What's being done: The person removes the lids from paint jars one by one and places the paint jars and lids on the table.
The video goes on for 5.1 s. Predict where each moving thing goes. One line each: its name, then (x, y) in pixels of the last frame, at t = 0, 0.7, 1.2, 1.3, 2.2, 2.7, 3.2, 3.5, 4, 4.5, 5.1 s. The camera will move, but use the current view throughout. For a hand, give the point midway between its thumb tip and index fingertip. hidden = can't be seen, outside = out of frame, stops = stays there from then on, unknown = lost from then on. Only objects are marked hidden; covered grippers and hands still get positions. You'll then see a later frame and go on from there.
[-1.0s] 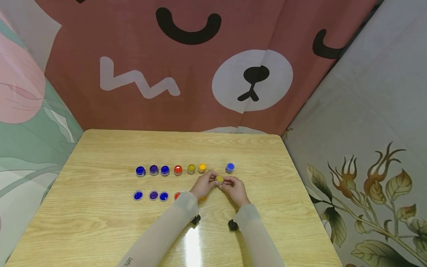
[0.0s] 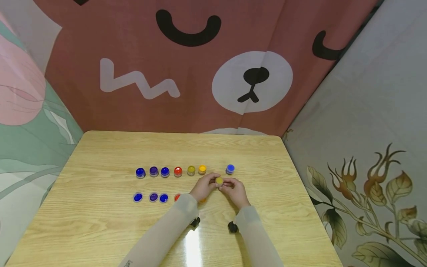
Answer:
olive-yellow paint jar: (220, 183) (219, 182) (220, 183) (219, 184) (219, 182) (219, 178) (217, 173) (216, 172) stops
clear lid with olive-yellow paint: (219, 180) (219, 179) (219, 179) (219, 180) (215, 178) (215, 186) (215, 195) (216, 199) stops
left hand: (221, 180) (220, 179) (223, 183) (223, 183) (219, 177) (217, 187) (217, 197) (218, 198) (217, 199) (218, 200) (217, 196)
right hand: (222, 184) (223, 184) (223, 185) (222, 185) (221, 183) (221, 180) (220, 176) (218, 174) (218, 172) (218, 171) (223, 177)

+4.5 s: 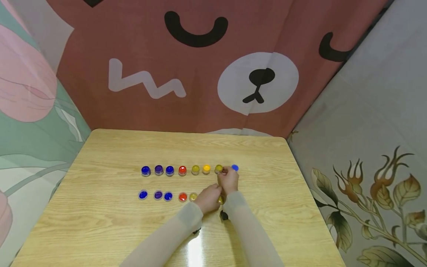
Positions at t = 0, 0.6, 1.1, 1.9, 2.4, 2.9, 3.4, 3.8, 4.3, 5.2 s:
blue paint jar: (235, 169) (235, 169) (235, 169) (234, 171) (234, 176) (233, 182) stops
clear lid with blue paint: (235, 167) (235, 167) (235, 167) (234, 168) (234, 174) (234, 179) stops
left hand: (221, 199) (221, 195) (224, 185) (231, 176) (231, 178) (231, 182) stops
right hand: (222, 171) (226, 177) (241, 176) (240, 172) (240, 176) (239, 181) stops

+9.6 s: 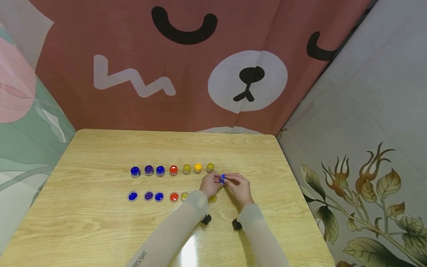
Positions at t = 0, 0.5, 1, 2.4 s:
blue paint jar: (222, 181) (224, 180) (224, 176) (225, 170)
clear lid with blue paint: (223, 177) (229, 175) (230, 187) (225, 195)
right hand: (227, 179) (233, 175) (233, 182) (229, 193)

